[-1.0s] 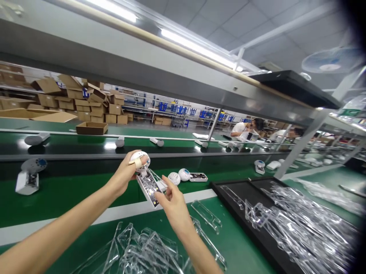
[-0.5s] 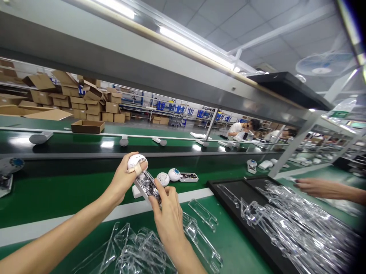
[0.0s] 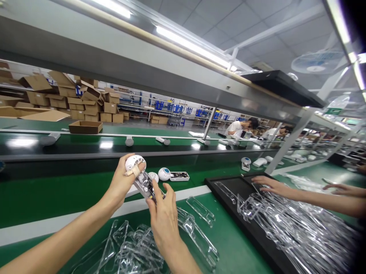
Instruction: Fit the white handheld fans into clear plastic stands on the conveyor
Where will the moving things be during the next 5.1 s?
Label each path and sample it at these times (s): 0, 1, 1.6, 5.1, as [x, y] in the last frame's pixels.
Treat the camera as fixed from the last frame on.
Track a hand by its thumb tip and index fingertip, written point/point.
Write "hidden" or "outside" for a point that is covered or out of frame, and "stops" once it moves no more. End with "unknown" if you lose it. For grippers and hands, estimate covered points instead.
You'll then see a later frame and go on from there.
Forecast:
clear plastic stand: [146, 187] [150, 187] [156, 191] hidden
left hand: [146, 160]/[135, 155] [153, 177]/[147, 163] [158, 182]/[155, 171] unknown
right hand: [152, 199]/[153, 179] [162, 201]/[158, 178] [168, 205]/[161, 178] [176, 208]/[169, 196]

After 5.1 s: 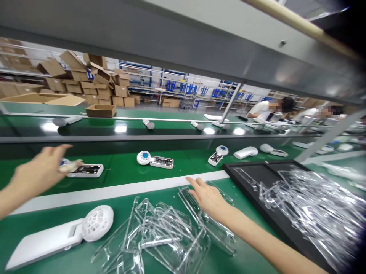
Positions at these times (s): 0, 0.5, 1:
white handheld fan with open handle: [81, 170] [95, 165] [112, 160]
clear plastic stand: [192, 204] [192, 204] [198, 194]
right hand: [195, 192]/[187, 181] [205, 195]/[191, 199] [218, 190]/[196, 182]

